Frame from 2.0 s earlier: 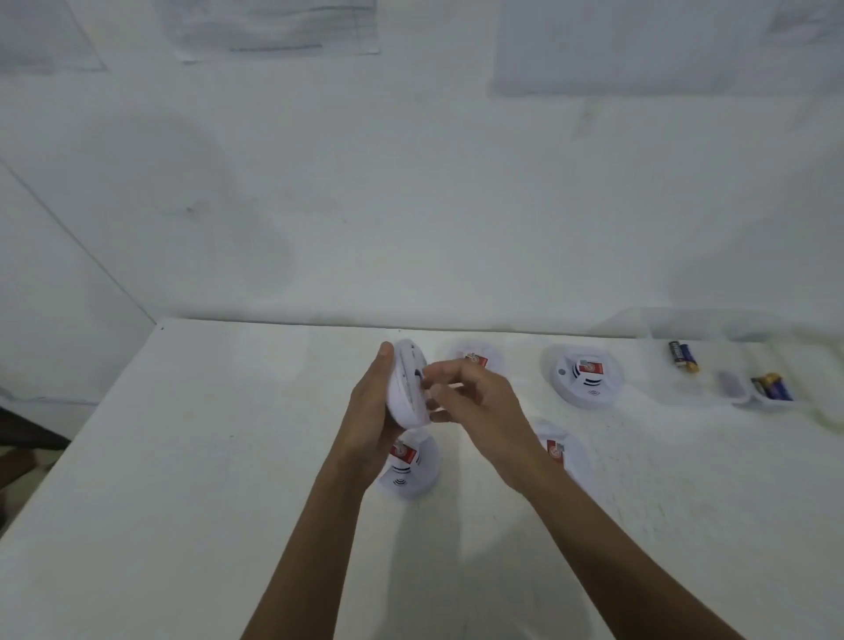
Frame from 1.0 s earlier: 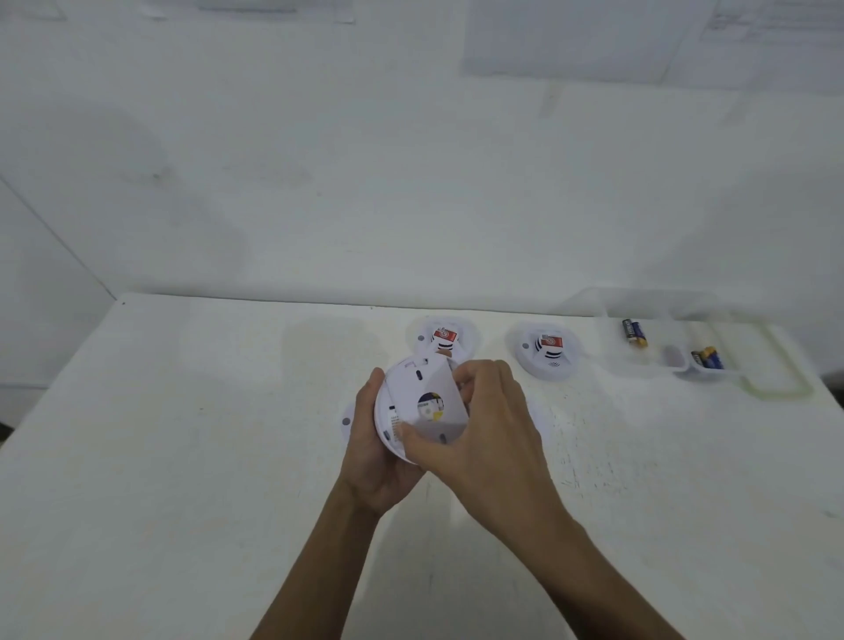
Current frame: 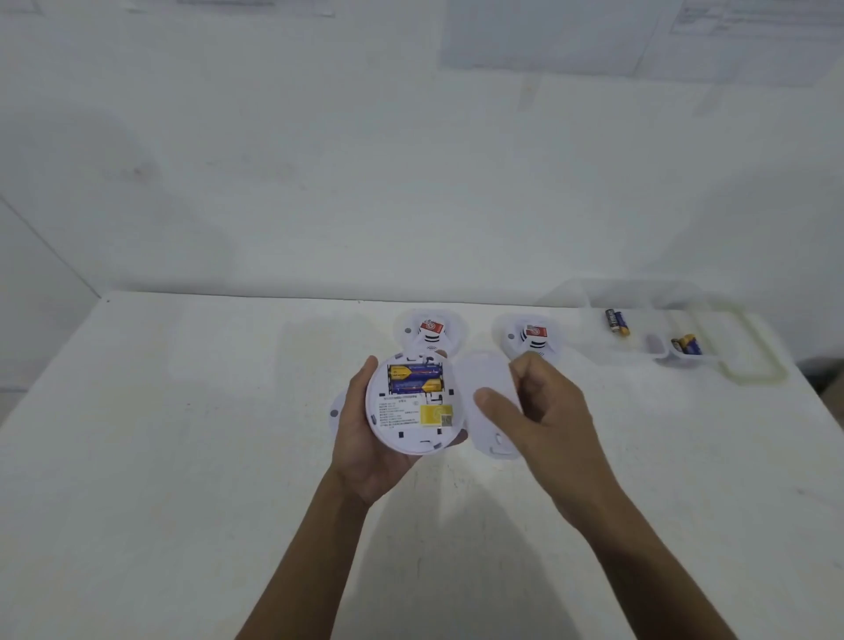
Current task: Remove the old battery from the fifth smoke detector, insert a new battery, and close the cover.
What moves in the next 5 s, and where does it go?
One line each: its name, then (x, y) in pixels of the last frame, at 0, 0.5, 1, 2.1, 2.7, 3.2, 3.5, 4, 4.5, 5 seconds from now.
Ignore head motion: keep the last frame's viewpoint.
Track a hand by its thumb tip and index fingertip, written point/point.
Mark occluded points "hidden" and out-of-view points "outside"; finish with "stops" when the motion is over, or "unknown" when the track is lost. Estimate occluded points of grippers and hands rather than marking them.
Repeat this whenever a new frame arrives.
white round smoke detector: (414, 405) (408, 414) (410, 422) (429, 418) (432, 421) (431, 420) (427, 427) (435, 437) (488, 440) (583, 419)
white detector back cover plate: (487, 402) (555, 454) (542, 492) (556, 491) stops
purple and yellow AA battery: (415, 387) (415, 387) (415, 387) (429, 404) (432, 408) (465, 384) hidden hidden hidden hidden
purple and yellow AA battery: (415, 372) (415, 372) (415, 372) (415, 372) (415, 372) (415, 372) (415, 372) (472, 394) (517, 411) (678, 347)
left hand: (386, 363)/(437, 357) (395, 376)/(455, 383) (396, 382)/(456, 388) (409, 393)/(436, 370) (417, 397)/(437, 371) (410, 392)/(449, 371) (409, 388)/(451, 379) (419, 386)/(458, 382) (474, 393)/(504, 387) (573, 379)/(608, 387)
right hand: (477, 391)/(494, 400) (554, 455)/(568, 467) (534, 448)/(538, 459) (432, 393)/(451, 387) (439, 389)/(451, 386) (463, 380)/(482, 370) (461, 397)/(454, 401) (436, 407)/(418, 396) (483, 413)/(483, 400) (644, 359)/(644, 344)

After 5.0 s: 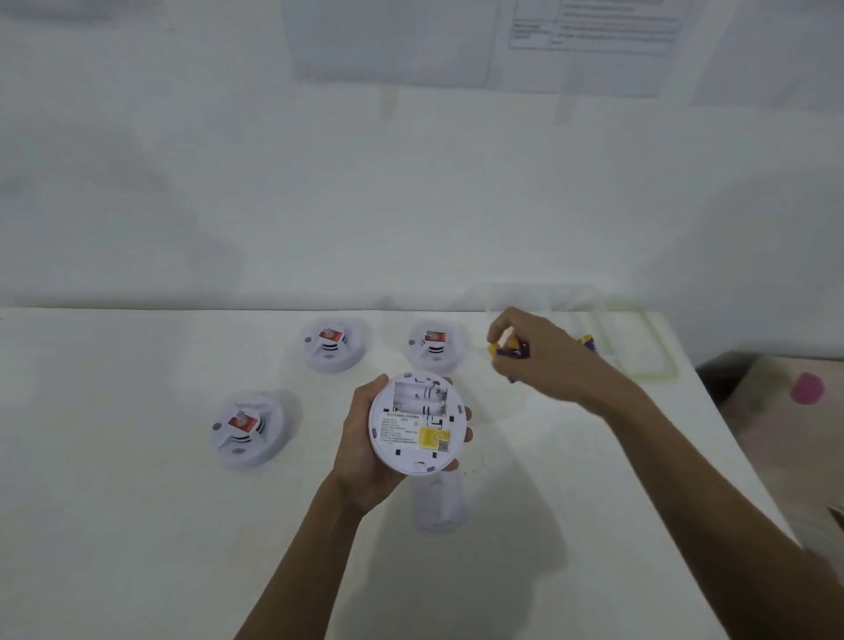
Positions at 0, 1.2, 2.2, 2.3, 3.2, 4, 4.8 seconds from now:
white round smoke detector: (418, 424) (461, 409) (447, 415) (444, 415) (378, 410) (280, 424) (268, 431)
purple and yellow AA battery: (509, 350) hidden (586, 345) stops
black AA battery: hidden hidden hidden hidden (450, 338) (345, 363) (309, 376)
blue and yellow AA battery: hidden hidden hidden hidden (461, 353) (360, 385) (361, 384)
left hand: (400, 384)/(454, 391) (449, 374)/(493, 376) (437, 378)/(478, 377) (434, 378)/(475, 378) (363, 372)/(416, 377) (249, 388)/(324, 387) (231, 398)/(313, 393)
right hand: (495, 361)/(493, 347) (524, 315)/(518, 314) (513, 332)/(505, 321) (509, 330)/(503, 326) (452, 334)/(437, 331) (357, 364)/(349, 357) (330, 370)/(341, 368)

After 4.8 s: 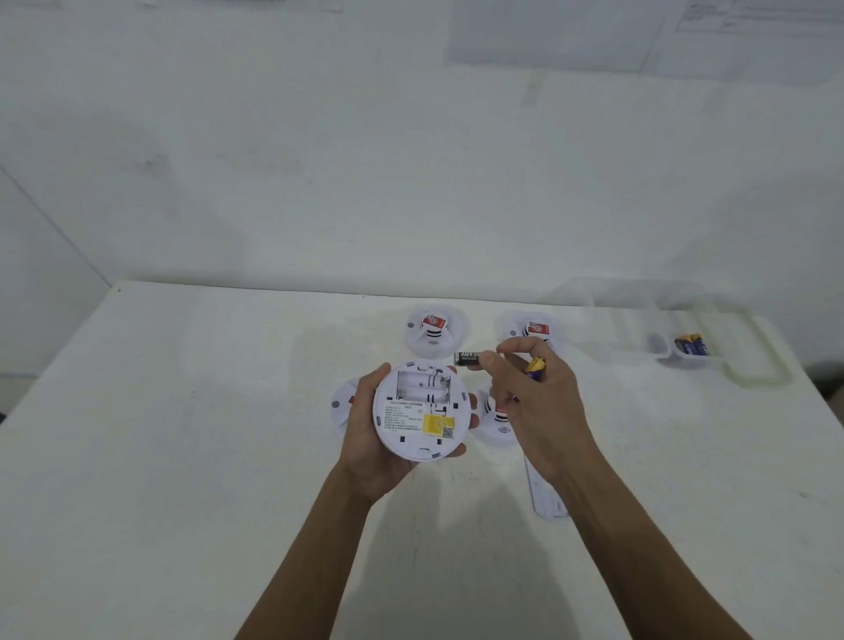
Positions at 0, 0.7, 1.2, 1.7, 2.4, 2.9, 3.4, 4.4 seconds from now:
black AA battery: (472, 359) (446, 371) (418, 378) (420, 373) (432, 375) stops
blue and yellow AA battery: (535, 369) (508, 384) (459, 398) (461, 395) (463, 379) (456, 381) (436, 384) (438, 391)
left hand: (399, 376)/(453, 377) (395, 373)/(436, 366) (389, 402)/(431, 380) (389, 360)/(430, 347) (391, 374)/(436, 366) (387, 362)/(435, 343) (406, 365)/(451, 359) (402, 373)/(448, 357)
right hand: (488, 355)/(498, 353) (453, 367)/(463, 362) (420, 383)/(408, 370) (425, 388)/(409, 378) (443, 376)/(438, 357) (460, 379)/(474, 369) (461, 389)/(469, 383) (452, 409)/(468, 383)

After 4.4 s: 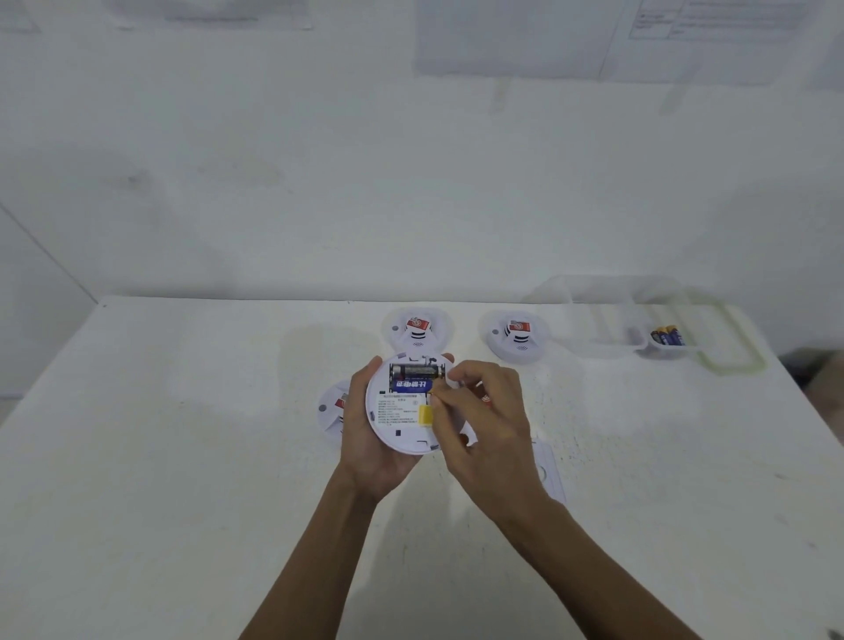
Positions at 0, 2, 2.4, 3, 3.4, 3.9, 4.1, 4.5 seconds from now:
white round smoke detector: (411, 404) (431, 423) (433, 417) (438, 411) (440, 407) (443, 399) (455, 396) (473, 396)
white detector back cover plate: (547, 472) (455, 427) (460, 426) (463, 416) (465, 409) (466, 396) hidden hidden
left hand: (384, 372)/(428, 355) (412, 395)/(442, 386) (398, 387)/(441, 373) (403, 381)/(445, 371) (427, 374)/(445, 369) (411, 366)/(453, 362) (445, 370)/(455, 357) (434, 389)/(441, 360)
right hand: (429, 402)/(444, 377) (410, 433)/(448, 393) (417, 397)/(447, 378) unknown

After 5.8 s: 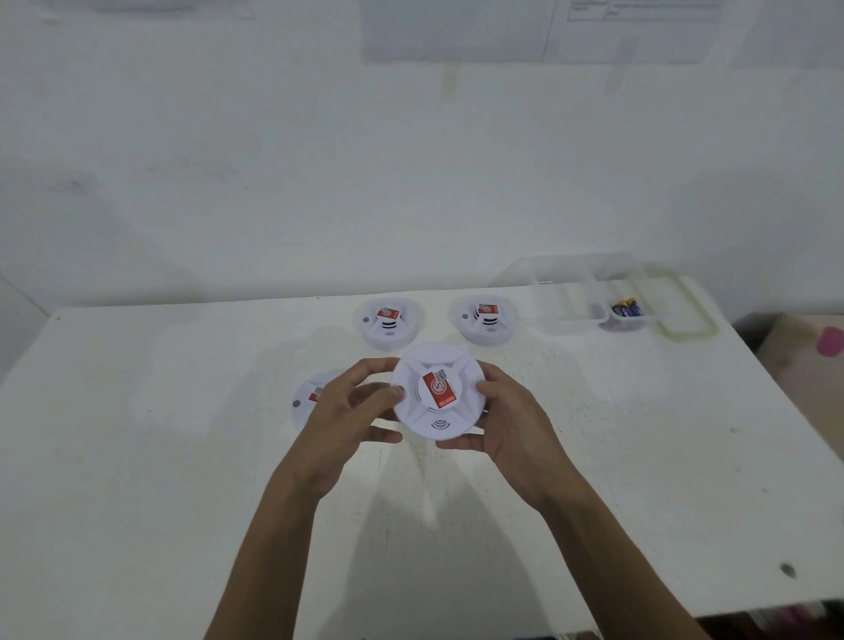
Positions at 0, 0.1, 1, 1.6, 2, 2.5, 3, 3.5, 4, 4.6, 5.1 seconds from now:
white round smoke detector: (438, 389) (438, 390) (445, 392) (447, 398) (443, 399) (440, 399) (433, 397) (423, 391) (368, 361) (285, 325) (279, 333)
left hand: (401, 385)/(407, 363) (401, 384)/(407, 364) (407, 389)/(413, 366) (413, 401)/(417, 371) (407, 400)/(412, 373) (404, 401)/(410, 372) (397, 399)/(403, 371) (385, 391)/(393, 365) (331, 360)/(338, 337) (252, 324)/(251, 314) (248, 333)/(252, 330)
right hand: (470, 381)/(452, 367) (472, 381)/(453, 367) (481, 385)/(458, 369) (478, 390)/(458, 375) (475, 392)/(457, 376) (476, 392)/(456, 375) (468, 391)/(450, 373) (456, 385)/(444, 369) (398, 353)/(394, 343) (312, 327)/(308, 319) (308, 334)/(300, 338)

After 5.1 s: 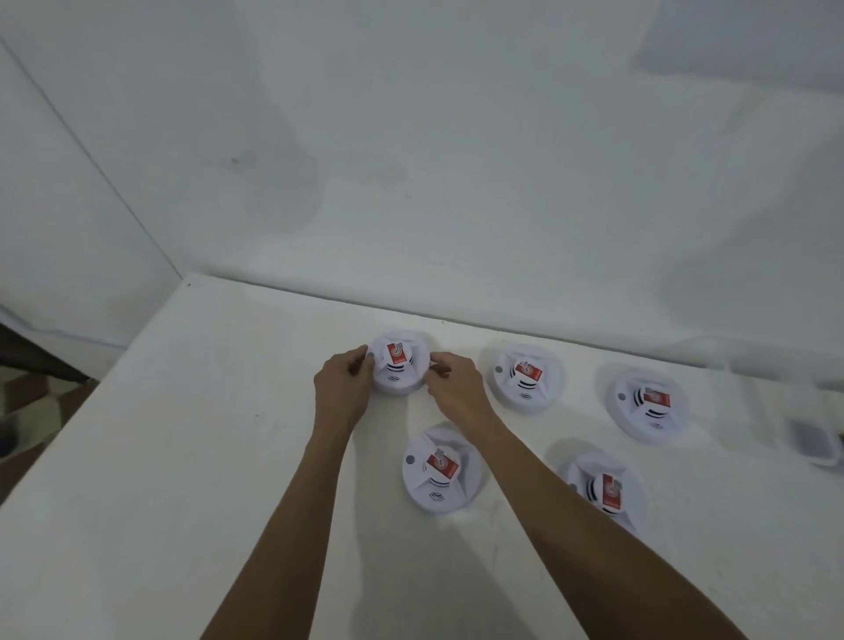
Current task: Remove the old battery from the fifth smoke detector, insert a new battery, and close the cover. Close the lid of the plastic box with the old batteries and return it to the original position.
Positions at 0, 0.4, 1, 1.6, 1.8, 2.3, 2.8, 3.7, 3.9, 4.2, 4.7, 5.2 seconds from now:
clear plastic box: (772, 402) (772, 402) (772, 402) (772, 402) (772, 402) (770, 415) (771, 461) outside outside outside outside outside
clear lid with green rim: outside outside outside outside outside outside outside outside outside (804, 624) outside outside
left hand: (369, 357)/(370, 351) (379, 357)/(378, 338) (605, 423)/(614, 408) (796, 459)/(749, 426) (794, 447)/(743, 423) (773, 453)/(742, 431) (753, 505)/(733, 480) (765, 596)/(775, 582) (766, 581)/(781, 574) (730, 590)/(749, 586) (740, 617)/(749, 601) (771, 624)/(744, 597)
right hand: (433, 377)/(422, 377) (464, 376)/(457, 360) (777, 463)/(756, 445) outside outside outside outside outside outside outside outside outside

